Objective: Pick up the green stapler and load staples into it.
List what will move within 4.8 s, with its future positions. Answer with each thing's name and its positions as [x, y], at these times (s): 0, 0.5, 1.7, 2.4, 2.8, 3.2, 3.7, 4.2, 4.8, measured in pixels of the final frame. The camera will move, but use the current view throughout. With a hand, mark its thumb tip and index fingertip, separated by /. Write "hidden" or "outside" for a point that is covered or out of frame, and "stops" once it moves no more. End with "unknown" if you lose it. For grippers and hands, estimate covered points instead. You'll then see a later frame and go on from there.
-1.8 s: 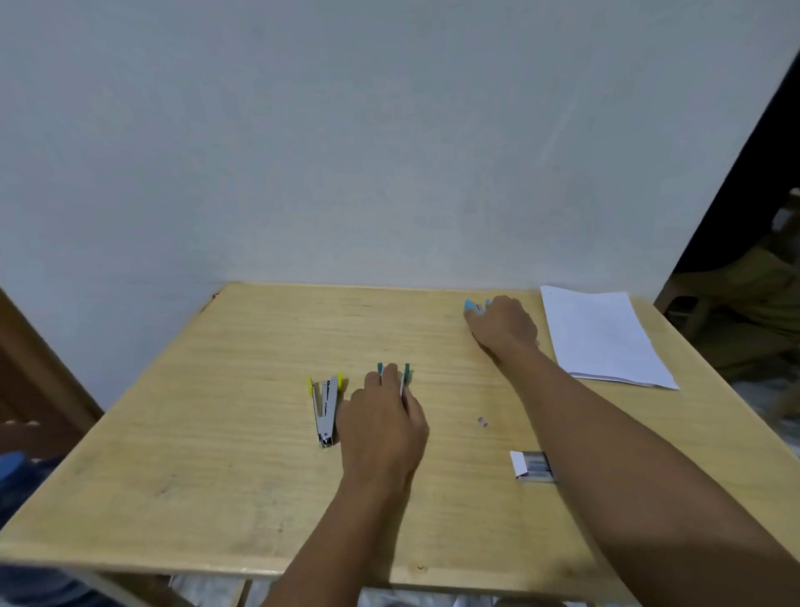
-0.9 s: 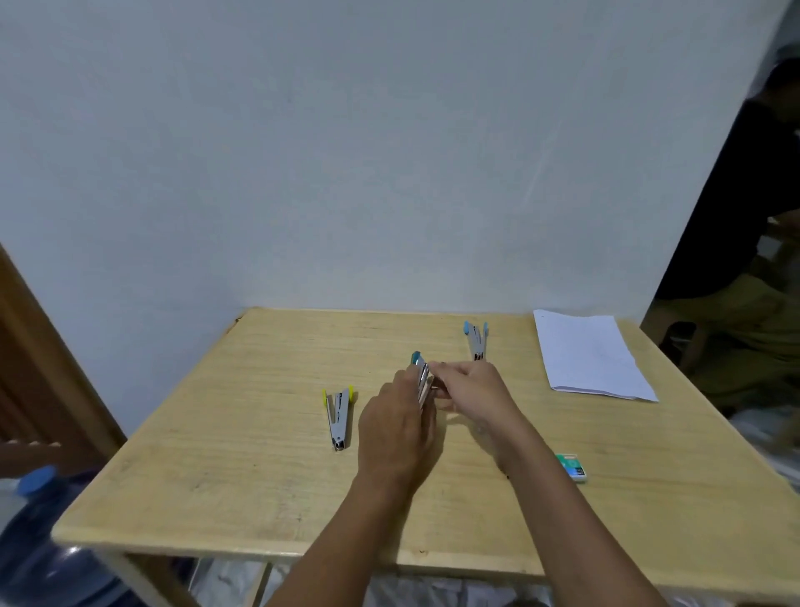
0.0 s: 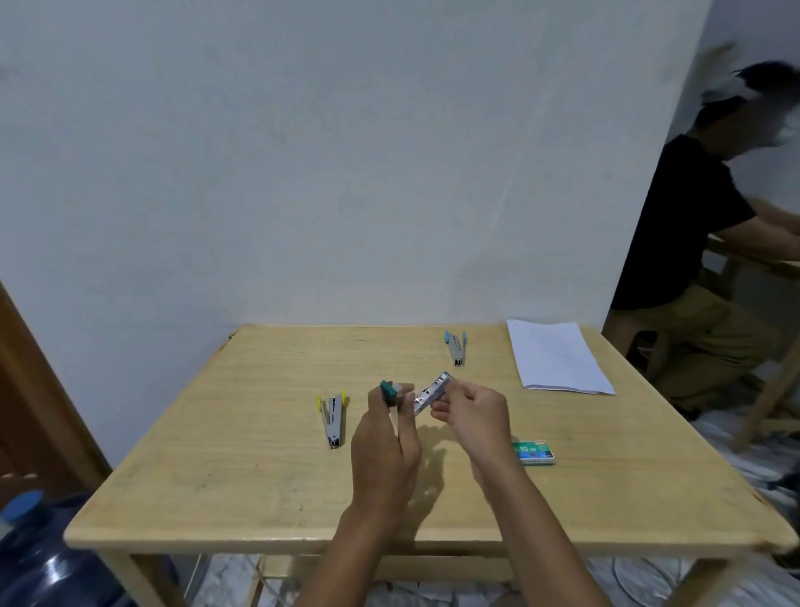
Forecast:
green stapler: [412, 399] [447, 423] [410, 443] [433, 404] [404, 418] [409, 427] [401, 420] stops
left hand: [409, 394]/[408, 389] [422, 399]/[444, 417] [409, 390]/[426, 407] [431, 405]/[430, 425] [405, 414]/[404, 444] [412, 423]/[410, 453] [397, 412]/[395, 445] stops
right hand: [445, 376]/[431, 385] [468, 366]/[455, 377] [422, 432]/[423, 429] [440, 424]/[411, 411] [479, 407]/[459, 395] [477, 401]/[452, 402] [509, 449]/[504, 459] [501, 447]/[505, 457] [499, 436]/[501, 442]

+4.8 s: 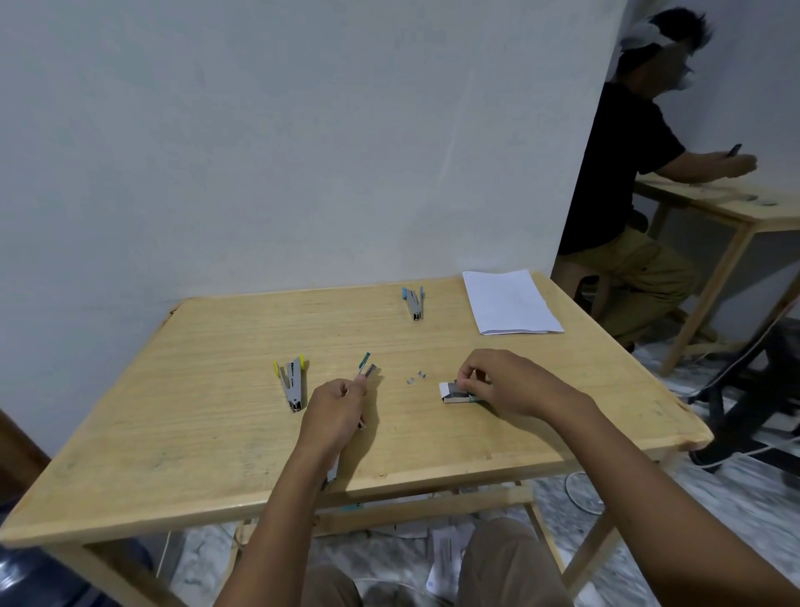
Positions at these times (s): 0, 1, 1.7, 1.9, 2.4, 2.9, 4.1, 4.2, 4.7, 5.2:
green stapler: [362, 377] [361, 378] [349, 411] [347, 416] [315, 419] stops
strip of staples: hidden [433, 371] [373, 379] [371, 377] [336, 381] [327, 377] [326, 368] [327, 366] [325, 372] hidden
left hand: [357, 369]/[359, 400] [357, 368]/[361, 399] [359, 369]/[368, 399] [358, 368]/[372, 391] [331, 369]/[342, 381] [331, 367]/[334, 389] [330, 364]/[332, 392] [330, 364]/[339, 386] stops
right hand: [459, 380]/[462, 385] [436, 371]/[432, 371] [378, 388]/[368, 382] [372, 383]/[367, 378] [342, 376]/[331, 369] [331, 374]/[318, 368] [329, 370]/[316, 356] [327, 372]/[319, 353] [332, 377]/[327, 378] [339, 373]/[332, 363]

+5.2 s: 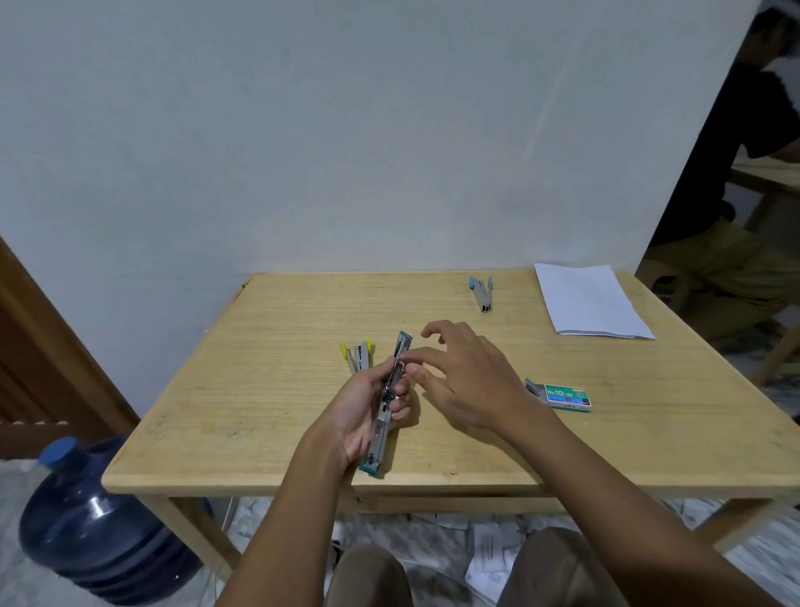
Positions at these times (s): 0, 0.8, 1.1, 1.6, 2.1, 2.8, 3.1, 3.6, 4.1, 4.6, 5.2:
green stapler: [386, 403] [387, 402] [387, 400] [382, 403] [384, 404] [385, 408] [385, 407] [388, 408] [386, 403] [389, 403] [413, 364]
left hand: [400, 358]/[413, 373] [398, 357]/[423, 367] [397, 357]/[418, 374] [388, 356]/[409, 373] [391, 355]/[409, 374] [393, 359]/[417, 371] [394, 359]/[417, 370] [396, 357]/[424, 371] [389, 356]/[416, 368] [384, 353]/[406, 368] [408, 359]/[430, 365]
right hand: [413, 363]/[403, 351] [402, 394]/[401, 381] [405, 375]/[402, 369] [394, 366]/[390, 366] [402, 357]/[397, 359] [397, 358]/[393, 357] [394, 359]/[392, 359] [399, 351]/[397, 355] [382, 430]/[391, 412] [379, 483]/[386, 423] [431, 342]/[425, 335]

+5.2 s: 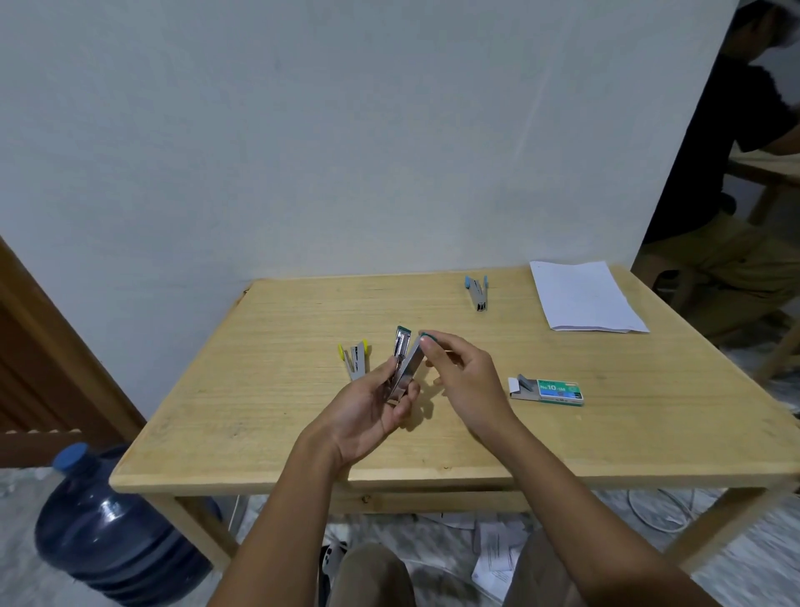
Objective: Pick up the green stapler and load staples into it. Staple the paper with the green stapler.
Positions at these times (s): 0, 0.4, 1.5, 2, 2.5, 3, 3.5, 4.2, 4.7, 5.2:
green stapler: [405, 363] [405, 367] [525, 346] [663, 347] [678, 349] [677, 342] [691, 299] [632, 301] [621, 311] [611, 317]
white paper: [585, 297] [585, 297] [585, 297] [585, 297] [589, 296] [586, 285] [593, 282] [530, 307] [520, 329] [517, 275]
left hand: [400, 358]/[422, 363] [402, 361]/[425, 367] [421, 350]/[431, 367] [559, 300]/[528, 316] [571, 319]/[534, 315] [551, 308]/[548, 306] [540, 311]/[550, 303] [488, 296]/[496, 284] [486, 299]/[491, 310] [458, 291]/[435, 264]
right hand: [421, 340]/[415, 334] [414, 335]/[391, 350] [517, 300]/[508, 322] [655, 295]/[641, 322] [680, 300]/[653, 336] [676, 303]/[656, 332] [651, 279]/[653, 303] [582, 293]/[624, 316] [573, 305]/[569, 303] [557, 308]/[590, 330]

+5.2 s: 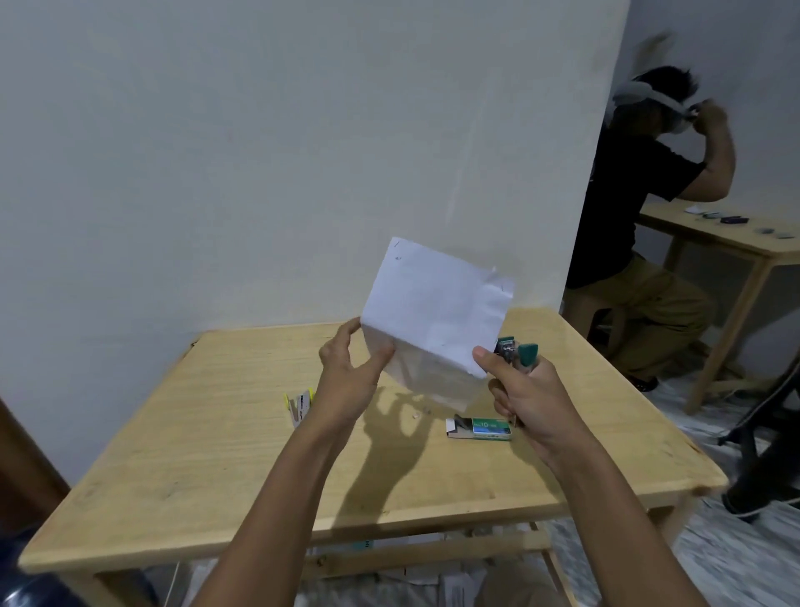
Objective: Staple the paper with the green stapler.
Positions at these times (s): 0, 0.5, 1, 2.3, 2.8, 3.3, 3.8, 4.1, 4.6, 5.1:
green stapler: [518, 357] [463, 382] [489, 370] [447, 414] [444, 420] [449, 417] [455, 420] [455, 419] [464, 402] [510, 372]
white paper: [435, 323] [395, 334] [395, 343] [397, 317] [397, 318] [414, 326] [417, 325] [416, 326] [406, 333] [437, 353]
left hand: [388, 338]/[369, 313] [381, 341]/[384, 327] [371, 338]/[379, 323] [419, 374]/[422, 376] [411, 377]/[416, 398] [423, 386]/[422, 409] [421, 381]/[426, 410] [416, 375]/[409, 410] [411, 380]/[405, 406] [410, 377]/[417, 387]
right hand: [474, 350]/[502, 368] [425, 376]/[439, 390] [446, 363]/[457, 375] [440, 389]/[424, 400] [437, 378]/[422, 400] [440, 369]/[424, 388] [438, 367]/[425, 377] [437, 371]/[420, 373] [460, 350]/[428, 377] [484, 363]/[482, 381]

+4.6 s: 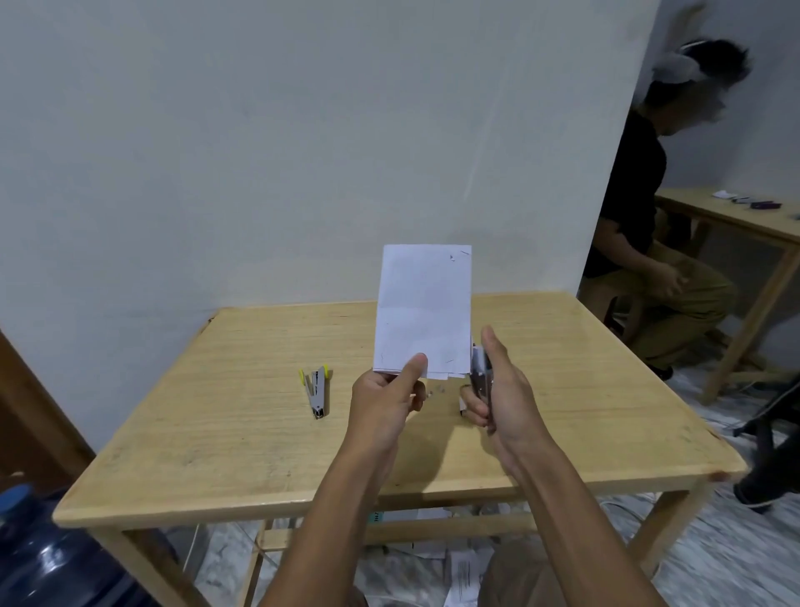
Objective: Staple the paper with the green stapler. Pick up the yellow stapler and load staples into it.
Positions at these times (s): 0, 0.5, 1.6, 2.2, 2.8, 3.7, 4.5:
green stapler: [481, 379] [528, 353] [572, 321] [445, 347] [390, 324] [389, 317] [389, 317]
yellow stapler: [316, 392] [316, 392] [316, 392] [321, 380] [325, 374] [329, 365] [343, 361]
white paper: [424, 310] [453, 332] [508, 316] stops
left hand: [427, 358]/[421, 382] [425, 356]/[432, 365] [490, 320]/[475, 323] [331, 381]/[320, 377] [325, 379]/[327, 386] [335, 365]/[318, 350] [346, 365]/[350, 364]
right hand: [478, 328]/[445, 355] [501, 342]/[499, 361] [552, 312]/[551, 334] [436, 353]/[439, 363] [389, 323]/[402, 335] [352, 325]/[361, 338] [354, 347]/[341, 369]

